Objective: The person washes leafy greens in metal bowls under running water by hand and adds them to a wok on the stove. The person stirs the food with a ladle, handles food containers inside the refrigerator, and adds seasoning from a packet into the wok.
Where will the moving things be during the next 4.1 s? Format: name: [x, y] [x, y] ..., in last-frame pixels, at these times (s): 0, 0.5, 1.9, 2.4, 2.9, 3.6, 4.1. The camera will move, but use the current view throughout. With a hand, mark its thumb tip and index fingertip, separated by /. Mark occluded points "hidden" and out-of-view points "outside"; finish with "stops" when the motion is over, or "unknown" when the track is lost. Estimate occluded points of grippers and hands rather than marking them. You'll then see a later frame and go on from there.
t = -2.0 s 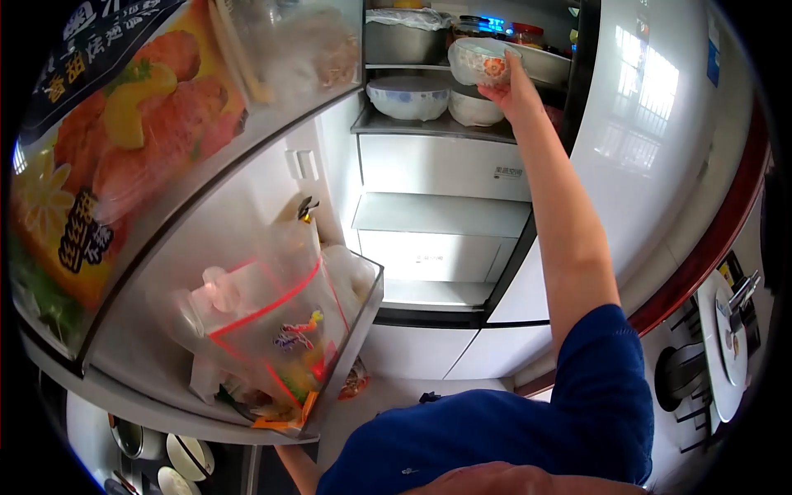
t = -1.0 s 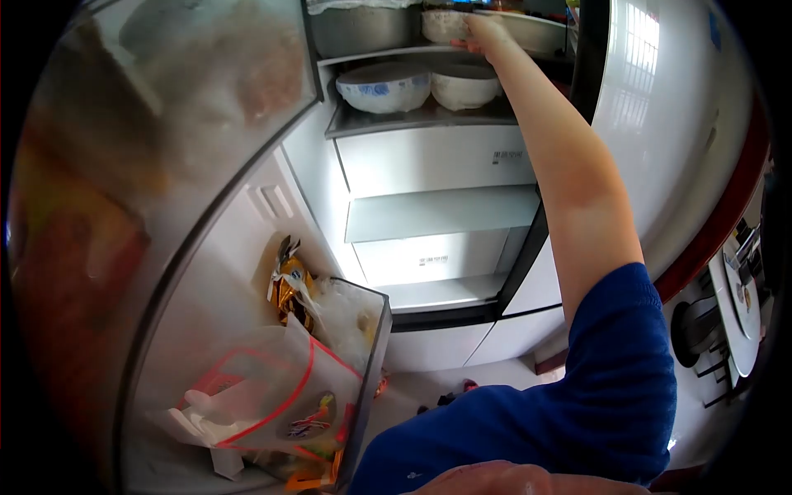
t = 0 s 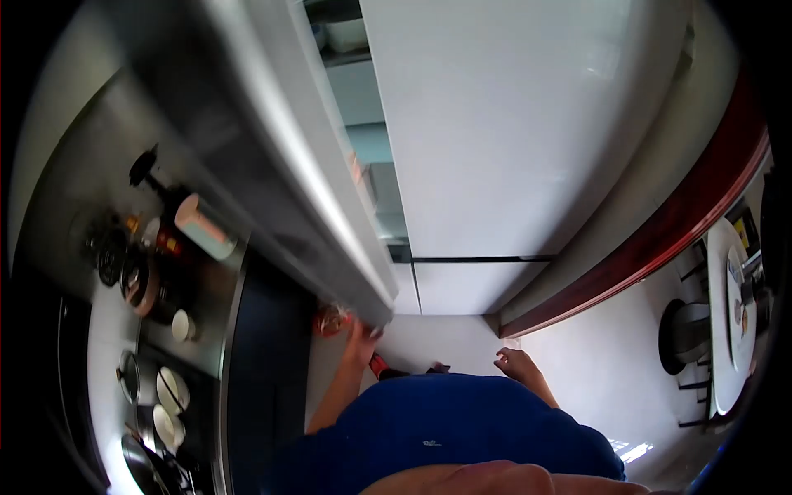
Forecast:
white refrigerator door with shelves: [254, 155] [304, 159] [307, 197] stops
left hand: [356, 321]/[363, 311] [393, 242]/[389, 254] outside outside outside outside [302, 436]/[307, 440]
right hand: [494, 365]/[497, 357] [504, 381]/[506, 373] outside outside outside outside outside/[377, 487]

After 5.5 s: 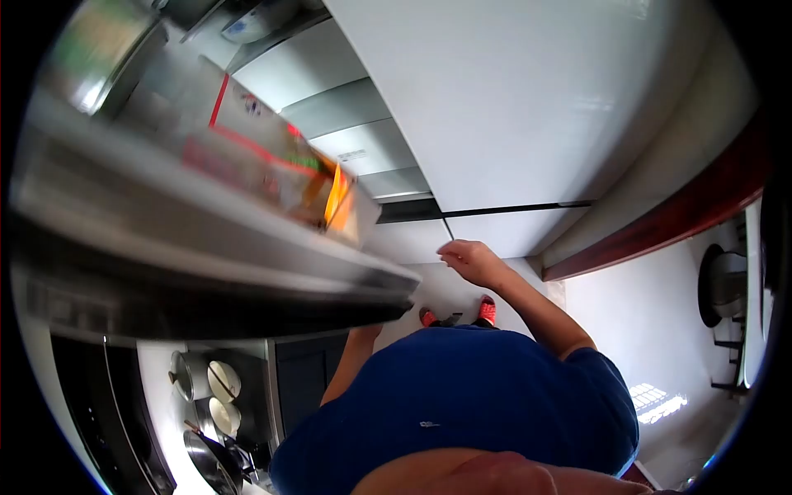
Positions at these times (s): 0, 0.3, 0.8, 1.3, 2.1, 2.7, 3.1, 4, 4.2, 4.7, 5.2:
white refrigerator door with shelves: [198, 204] [138, 239] [146, 254] [136, 244] stops
white refrigerator drawer: [359, 155] [359, 155] [368, 154] [365, 202] [369, 220] [369, 220] [369, 220] [369, 220] [369, 220] [369, 220] [361, 228]
plastic-wrapped bowl of pink meat: hidden hidden hidden [297, 153] [297, 153] [304, 190] [324, 218] [349, 214] [306, 170] [313, 179] [304, 183]
left hand: [364, 289]/[374, 279] [296, 339]/[302, 330] [273, 346]/[278, 339] [307, 236]/[309, 229] [323, 239]/[318, 236] [311, 235]/[297, 224] [324, 233]/[315, 207] [321, 207]/[338, 193] [286, 176]/[310, 173] [299, 180]/[312, 186] [321, 247]/[318, 243]
right hand: [448, 259]/[444, 253] [400, 229]/[397, 219] [402, 170]/[397, 166] [405, 238]/[396, 238] [344, 178]/[351, 167] [324, 168]/[325, 166] [355, 206]/[359, 182] [424, 247]/[432, 205] [474, 239]/[467, 219] [461, 275]/[455, 274] [451, 283]/[451, 268]

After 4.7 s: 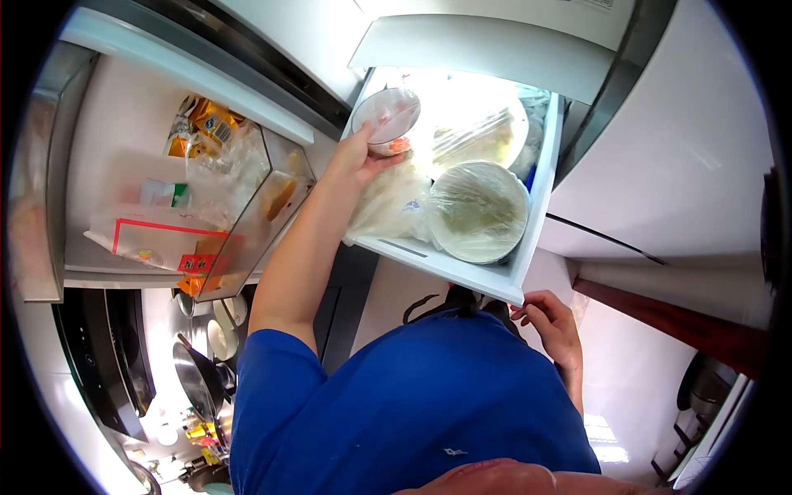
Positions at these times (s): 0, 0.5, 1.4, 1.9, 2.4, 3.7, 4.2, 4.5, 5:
white refrigerator door with shelves: [130, 167] [130, 167] [130, 167] [130, 167] [130, 167] [272, 117] [321, 7] [373, 92] [373, 92]
white refrigerator drawer: [443, 198] [432, 201] [444, 155] [455, 126] [454, 107] [454, 107] hidden hidden hidden
left hand: [367, 115]/[381, 125] [376, 222]/[374, 212] [433, 180]/[414, 156] [452, 109]/[427, 91] [367, 244]/[365, 241] [334, 329]/[261, 312] [559, 152]/[517, 64] [423, 375]/[422, 355] [350, 464]/[352, 460]
right hand: [529, 307]/[521, 301] [514, 311]/[520, 293] [532, 274]/[531, 272] [526, 291]/[526, 290] [524, 301]/[524, 299] [557, 350]/[561, 339] [557, 373]/[560, 365] [482, 399]/[488, 388] [336, 454]/[335, 447]

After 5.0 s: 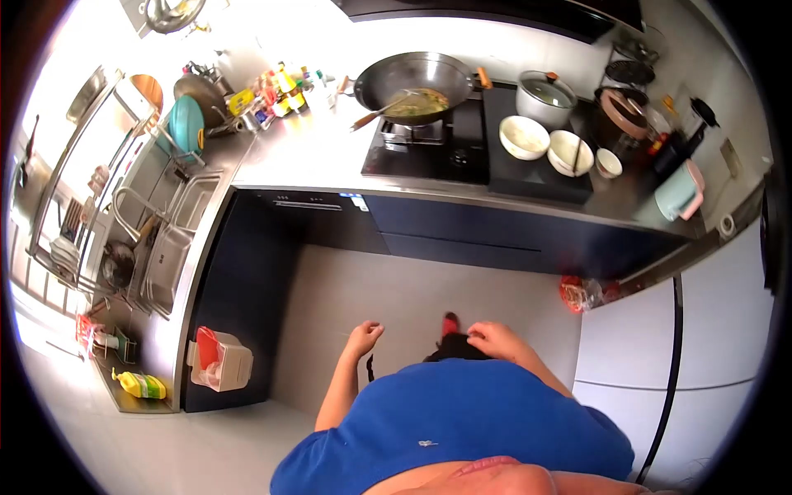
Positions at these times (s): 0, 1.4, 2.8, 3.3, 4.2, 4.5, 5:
white and blue seasoning packet: [261, 115] [261, 115] [365, 102] [432, 80] [444, 86] stops
left hand: [383, 330]/[378, 326] [260, 132]/[259, 134] [287, 114]/[294, 116] [287, 126]/[291, 128] unknown
right hand: [472, 337]/[472, 329] [314, 188]/[317, 190] [322, 98]/[338, 93] [417, 80]/[436, 78] [435, 83]/[447, 85] stops

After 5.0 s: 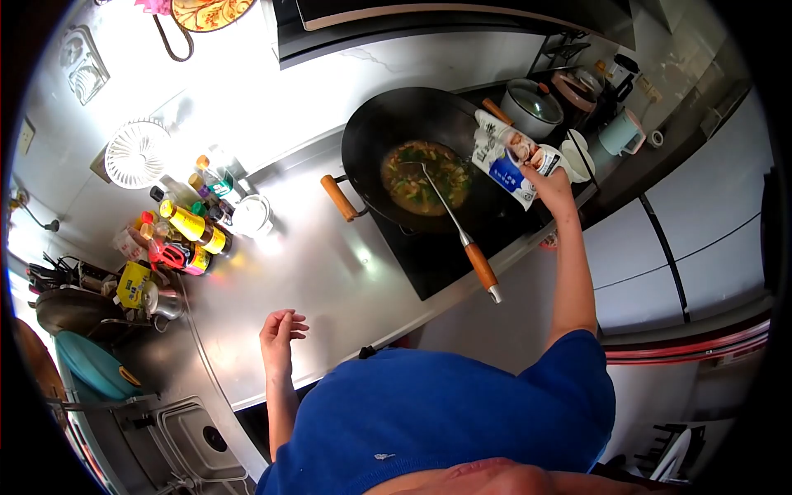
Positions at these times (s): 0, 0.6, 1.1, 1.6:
white and blue seasoning packet: [511, 158] [506, 166] [564, 169] [261, 300]
left hand: [287, 315]/[294, 312] [287, 318]/[293, 316] [289, 313]/[297, 309] [221, 329]/[226, 326]
right hand: [524, 168]/[525, 166] [519, 175]/[520, 173] [567, 202]/[570, 181] [312, 358]/[307, 349]

